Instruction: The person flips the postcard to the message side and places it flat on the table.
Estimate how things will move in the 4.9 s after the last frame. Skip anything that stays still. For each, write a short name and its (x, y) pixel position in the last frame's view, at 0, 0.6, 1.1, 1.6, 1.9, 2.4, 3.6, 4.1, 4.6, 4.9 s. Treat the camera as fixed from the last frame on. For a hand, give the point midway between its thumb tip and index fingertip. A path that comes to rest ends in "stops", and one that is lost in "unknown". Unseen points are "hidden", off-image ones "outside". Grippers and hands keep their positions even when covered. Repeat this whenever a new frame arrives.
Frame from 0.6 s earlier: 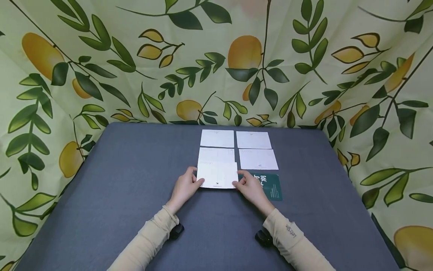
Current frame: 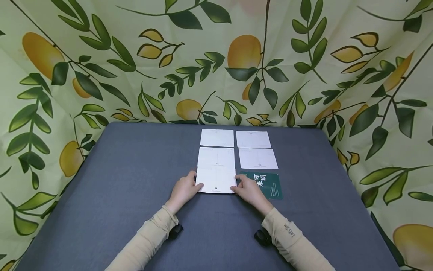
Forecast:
green postcard with white back: (260, 186) (260, 186) (260, 186) (260, 186) (260, 186) (260, 186) (260, 185) (260, 186) (262, 172) (264, 166)
left hand: (201, 182) (200, 186) (201, 184) (201, 185) (201, 185) (223, 179) (248, 179) (246, 177) (244, 166) (246, 162)
right hand: (235, 184) (234, 185) (233, 186) (233, 186) (234, 181) (251, 174) (289, 178) (286, 179) (288, 170) (289, 166)

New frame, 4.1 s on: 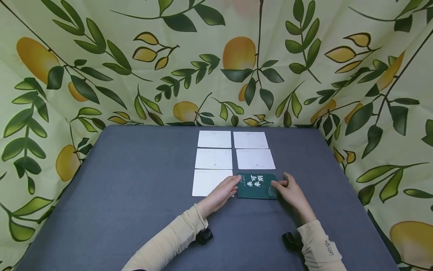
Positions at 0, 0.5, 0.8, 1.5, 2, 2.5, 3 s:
green postcard with white back: (258, 186) (259, 173) (261, 166) (263, 162) (261, 165) (260, 176) (259, 183)
left hand: (243, 178) (241, 166) (243, 163) (246, 167) (244, 169) (245, 178) (246, 191)
right hand: (283, 178) (285, 170) (286, 165) (289, 163) (287, 171) (283, 180) (281, 187)

